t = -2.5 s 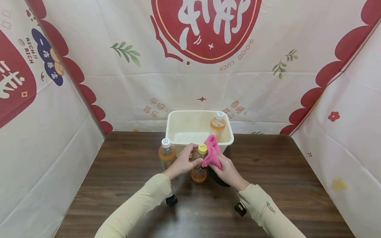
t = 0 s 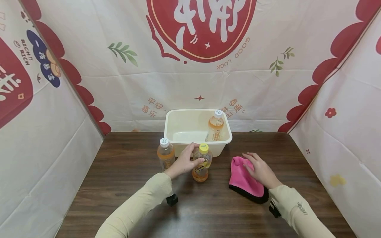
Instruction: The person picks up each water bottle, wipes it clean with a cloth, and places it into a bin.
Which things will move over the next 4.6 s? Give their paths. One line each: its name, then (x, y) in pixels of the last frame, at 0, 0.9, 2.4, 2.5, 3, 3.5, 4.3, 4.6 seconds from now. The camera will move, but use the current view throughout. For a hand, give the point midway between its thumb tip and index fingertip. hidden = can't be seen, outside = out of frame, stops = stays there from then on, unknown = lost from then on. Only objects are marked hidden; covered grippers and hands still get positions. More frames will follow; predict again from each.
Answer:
yellow-capped drink bottle: (202, 165) (202, 165) (200, 122) (199, 126) (199, 130) stops
left hand: (209, 153) (210, 153) (208, 107) (207, 111) (205, 117) (203, 116) (204, 120) (205, 118)
right hand: (248, 160) (232, 143) stops

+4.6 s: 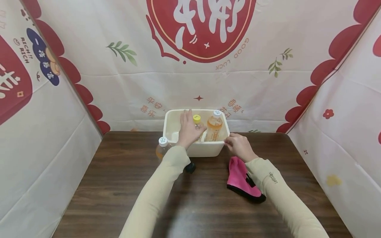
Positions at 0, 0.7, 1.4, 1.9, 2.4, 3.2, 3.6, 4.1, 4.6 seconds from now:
white-capped drink bottle: (162, 151) (162, 151) (165, 158) stops
pink cloth with black trim: (242, 179) (242, 179) (242, 179) (242, 179) (242, 179) (242, 174) (243, 172) (242, 170) (240, 163)
left hand: (204, 118) (172, 138) (169, 146) stops
right hand: (230, 143) (230, 142) (230, 142) (231, 143) (237, 156) (240, 175) (241, 173) (244, 173) (243, 168)

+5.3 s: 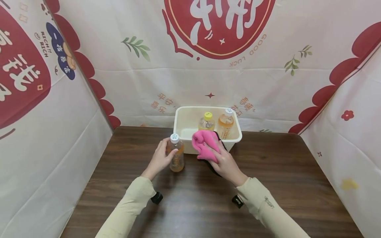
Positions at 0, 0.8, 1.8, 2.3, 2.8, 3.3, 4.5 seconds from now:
pink cloth with black trim: (206, 146) (187, 162) (183, 145) (186, 164) (187, 156) (185, 150) (183, 144)
right hand: (212, 153) (192, 167) (188, 151) (191, 169) (192, 163) (190, 156) (187, 150)

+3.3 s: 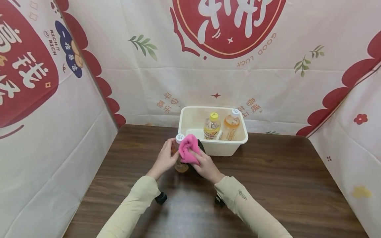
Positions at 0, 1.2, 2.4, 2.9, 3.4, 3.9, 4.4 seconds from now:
pink cloth with black trim: (190, 150) (188, 144) (200, 162) (190, 150) (191, 170) (192, 155) (191, 152)
right hand: (195, 156) (193, 151) (203, 169) (194, 156) (195, 177) (196, 160) (194, 157)

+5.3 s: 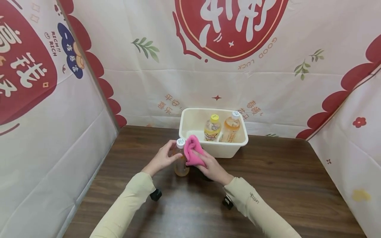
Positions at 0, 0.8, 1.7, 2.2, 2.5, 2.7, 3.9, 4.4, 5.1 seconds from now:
pink cloth with black trim: (194, 152) (193, 168) (190, 154) (192, 170) (194, 171) (199, 164) (193, 157) (194, 169) (192, 155)
right hand: (198, 159) (197, 174) (195, 160) (195, 177) (198, 176) (203, 169) (197, 165) (198, 175) (197, 161)

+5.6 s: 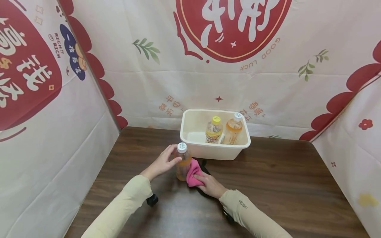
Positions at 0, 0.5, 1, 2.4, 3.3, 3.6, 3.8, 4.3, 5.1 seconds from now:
pink cloth with black trim: (195, 173) (197, 157) (197, 158) (197, 160) (200, 172) (200, 150) (195, 148) (196, 162) (197, 156)
right hand: (200, 181) (200, 163) (199, 166) (199, 167) (204, 177) (204, 158) (199, 155) (198, 169) (201, 162)

